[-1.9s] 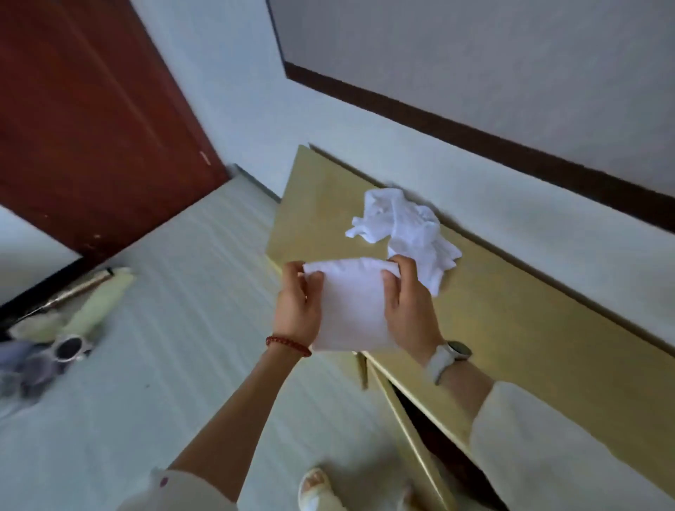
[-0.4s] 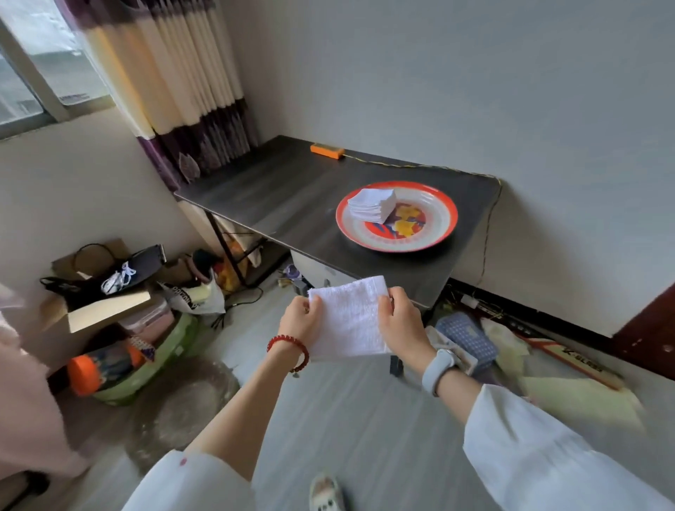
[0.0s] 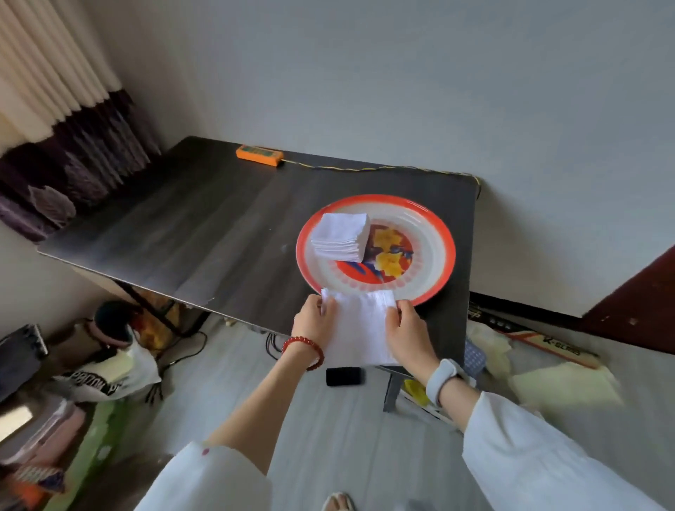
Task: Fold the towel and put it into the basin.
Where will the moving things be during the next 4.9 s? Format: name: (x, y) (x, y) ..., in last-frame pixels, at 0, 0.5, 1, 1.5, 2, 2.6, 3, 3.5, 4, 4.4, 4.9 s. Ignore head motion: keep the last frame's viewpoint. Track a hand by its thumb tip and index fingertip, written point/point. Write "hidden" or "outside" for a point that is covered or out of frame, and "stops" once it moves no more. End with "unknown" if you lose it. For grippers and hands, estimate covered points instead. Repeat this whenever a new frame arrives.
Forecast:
white towel: (359, 328) (384, 259) (403, 226) (408, 220) (413, 226) hidden hidden hidden hidden hidden hidden
left hand: (328, 294)/(324, 315) (369, 269)/(364, 272) (387, 246)/(386, 226) (397, 246)/(400, 234) (670, 274)/(670, 275) unknown
right hand: (391, 306)/(389, 318) (409, 255)/(412, 258) (420, 242)/(425, 229) (425, 239)/(422, 237) outside unknown

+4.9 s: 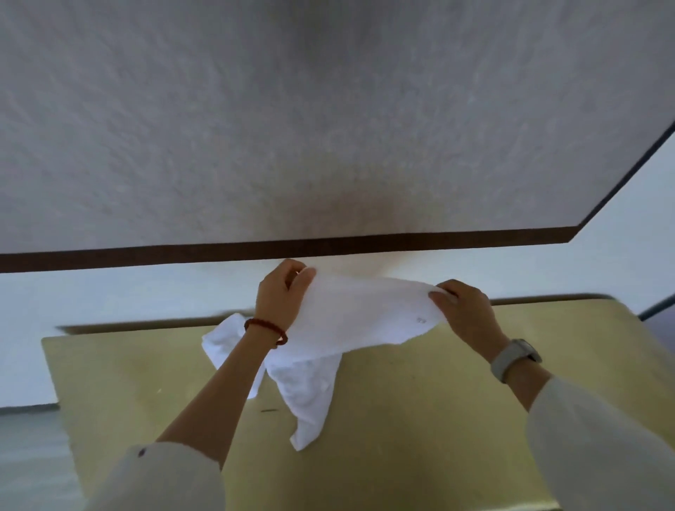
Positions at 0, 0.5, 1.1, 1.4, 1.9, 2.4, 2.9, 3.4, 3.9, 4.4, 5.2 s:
white towel: (353, 313) (427, 344) (447, 418) (438, 409) (424, 401) (425, 402) (424, 403) (431, 413) (431, 422) (434, 420) (419, 414)
left hand: (311, 267)/(307, 275) (386, 378)/(392, 383) (424, 490)/(422, 490) (390, 431)/(389, 431) (369, 412)/(368, 412) (369, 411)/(364, 416) (428, 415)/(407, 394) (413, 420)/(400, 389) (396, 445)/(373, 457) (390, 456)/(378, 454) (422, 437)/(423, 439)
right hand: (435, 291)/(433, 295) (498, 345)/(491, 342) (508, 402)/(501, 399) (480, 363)/(475, 364) (452, 345)/(447, 348) (453, 349)/(448, 350) (438, 397)/(419, 382) (470, 399)/(458, 385) (406, 389)/(398, 381) (385, 403)/(379, 397) (430, 378)/(426, 383)

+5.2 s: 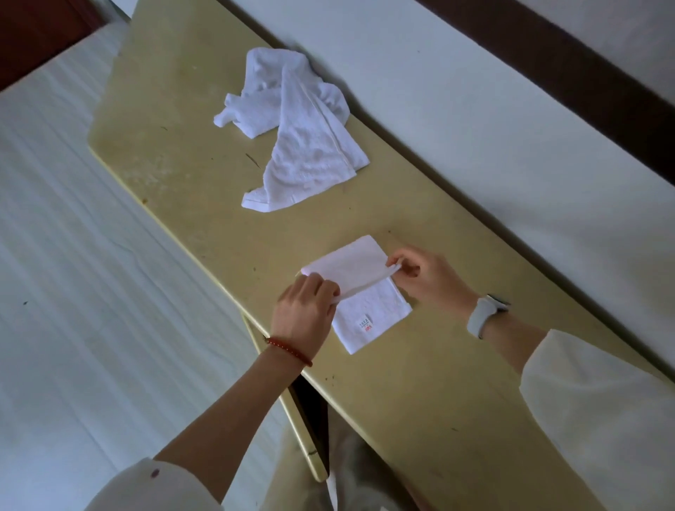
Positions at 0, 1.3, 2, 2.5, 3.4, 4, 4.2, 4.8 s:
white towel: (356, 288) (361, 298) (360, 302) (364, 301) (362, 301) (360, 302) (349, 302) (360, 306)
left hand: (328, 295)/(329, 299) (346, 358)/(362, 354) (352, 357)/(359, 360) (313, 303)/(308, 295) (301, 291)/(303, 292) (323, 315)/(324, 299) (334, 318)/(324, 305) (323, 292)/(313, 274)
right hand: (400, 273)/(389, 270) (414, 302)/(399, 297) (411, 305)/(402, 302) (344, 325)/(340, 292) (342, 324)/(333, 292) (353, 312)/(344, 282) (349, 295)/(349, 272) (368, 269)/(363, 242)

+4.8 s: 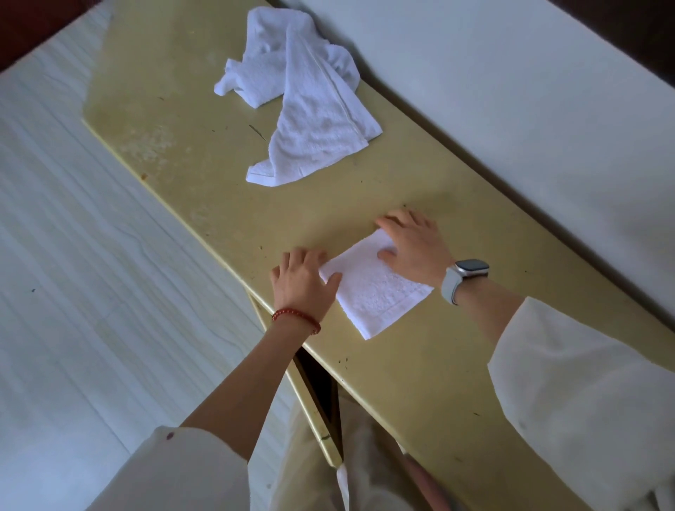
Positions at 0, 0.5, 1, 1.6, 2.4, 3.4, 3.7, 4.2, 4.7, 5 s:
white towel: (373, 284) (383, 287) (163, 288) hidden hidden outside outside outside outside outside
left hand: (335, 270)/(323, 252) (335, 270)/(327, 263) (143, 230)/(149, 233) outside unknown
right hand: (381, 246)/(376, 217) (399, 252)/(400, 241) (263, 207)/(271, 212) outside unknown

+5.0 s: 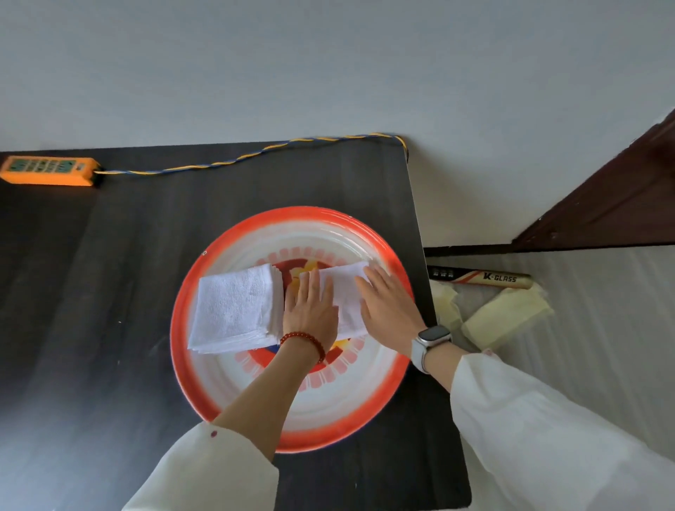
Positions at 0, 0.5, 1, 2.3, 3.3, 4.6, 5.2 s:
white towel: (347, 298) (363, 347) hidden hidden hidden hidden hidden
left hand: (334, 303)/(327, 270) (667, 345)/(655, 318) unknown
right hand: (362, 297)/(356, 272) outside unknown

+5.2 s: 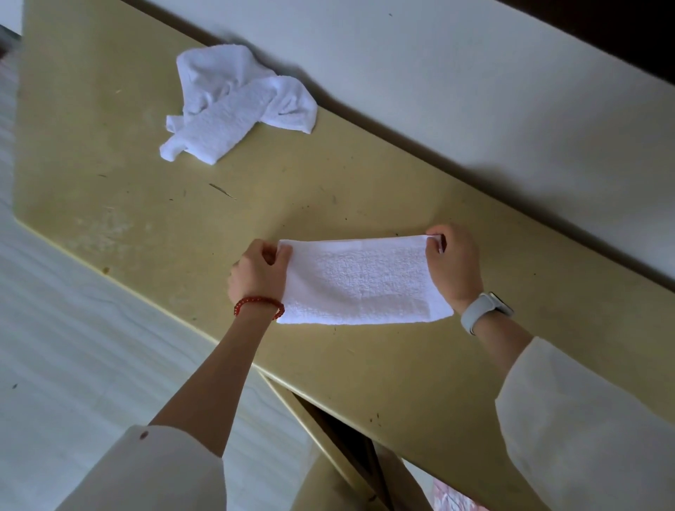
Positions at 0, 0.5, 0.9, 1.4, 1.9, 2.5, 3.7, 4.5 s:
white towel: (359, 280) (356, 279) (365, 280) (336, 297) (342, 309) (322, 281) (326, 285) (319, 289)
left hand: (281, 243)/(274, 252) (301, 255)/(293, 236) (330, 295)/(323, 258) (283, 248)/(268, 203) (268, 268)/(250, 257) (252, 234)/(240, 235) (312, 336)/(315, 334) (265, 304)/(269, 292)
right hand: (437, 238)/(428, 237) (413, 257)/(403, 234) (404, 267)/(403, 241) (388, 339)/(402, 310) (320, 238)/(315, 213) (307, 191)/(304, 192) (378, 302)/(374, 301) (346, 274)/(331, 258)

